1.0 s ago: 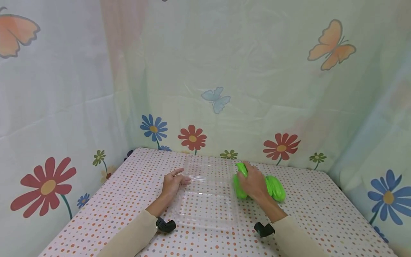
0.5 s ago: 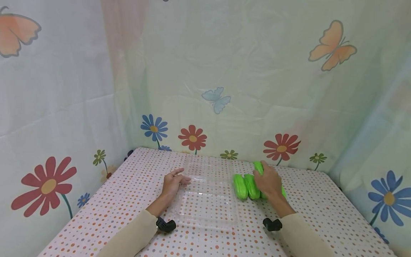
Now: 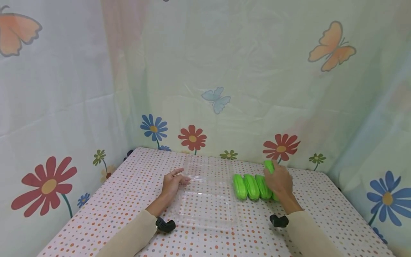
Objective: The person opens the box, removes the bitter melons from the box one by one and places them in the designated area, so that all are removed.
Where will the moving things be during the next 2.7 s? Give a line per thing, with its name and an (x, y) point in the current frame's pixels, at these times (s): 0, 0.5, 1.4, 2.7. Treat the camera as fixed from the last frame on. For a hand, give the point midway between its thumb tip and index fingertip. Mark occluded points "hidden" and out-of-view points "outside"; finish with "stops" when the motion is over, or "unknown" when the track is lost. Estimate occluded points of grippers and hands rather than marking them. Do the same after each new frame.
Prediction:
green bitter melon: (271, 169) (280, 173) (285, 181) (282, 184)
right hand: (279, 165) (289, 168) (295, 176) (298, 176)

